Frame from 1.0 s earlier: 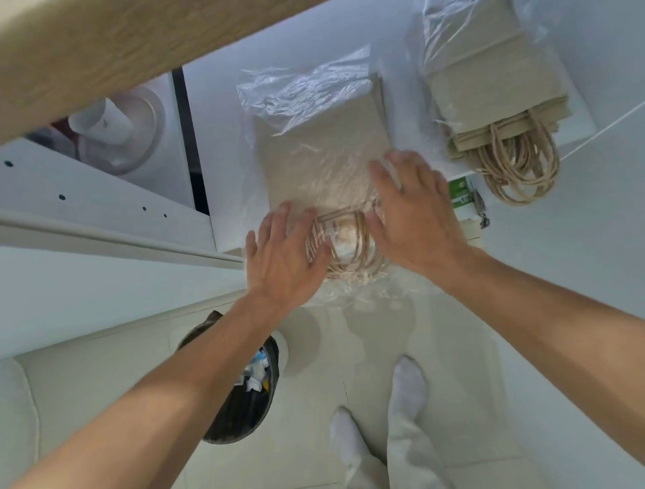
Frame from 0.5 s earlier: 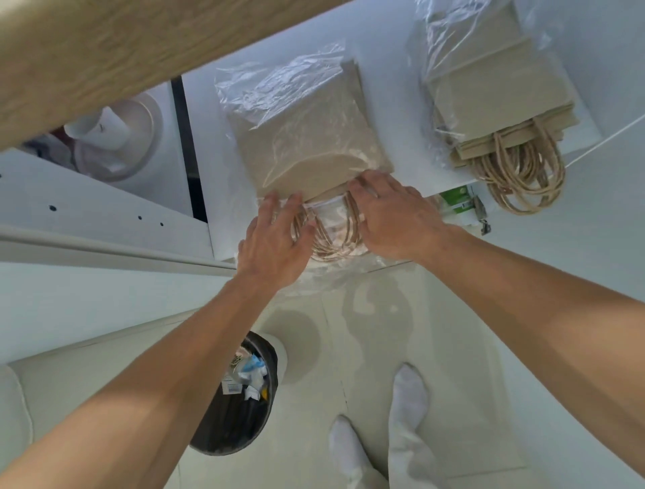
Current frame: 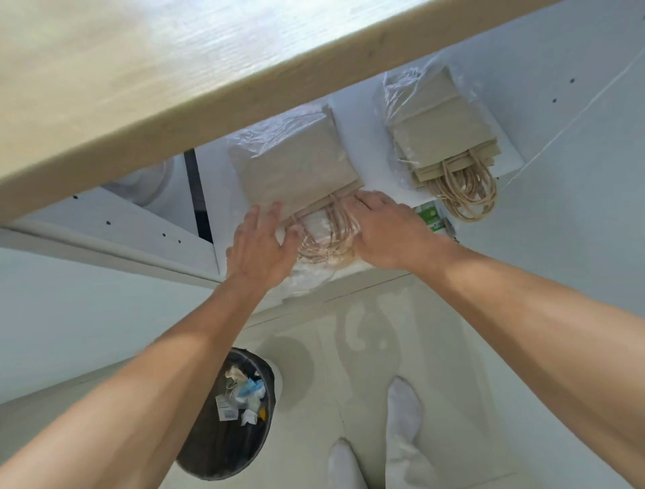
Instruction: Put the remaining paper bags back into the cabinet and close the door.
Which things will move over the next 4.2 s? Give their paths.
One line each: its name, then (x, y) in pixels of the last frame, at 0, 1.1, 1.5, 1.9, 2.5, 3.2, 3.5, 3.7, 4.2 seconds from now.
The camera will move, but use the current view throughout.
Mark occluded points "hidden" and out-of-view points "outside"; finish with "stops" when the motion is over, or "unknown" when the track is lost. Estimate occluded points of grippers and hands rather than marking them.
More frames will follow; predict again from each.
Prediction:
white cabinet door: (569, 242) outside outside outside outside (446, 352) (392, 260) (376, 220) (357, 201)

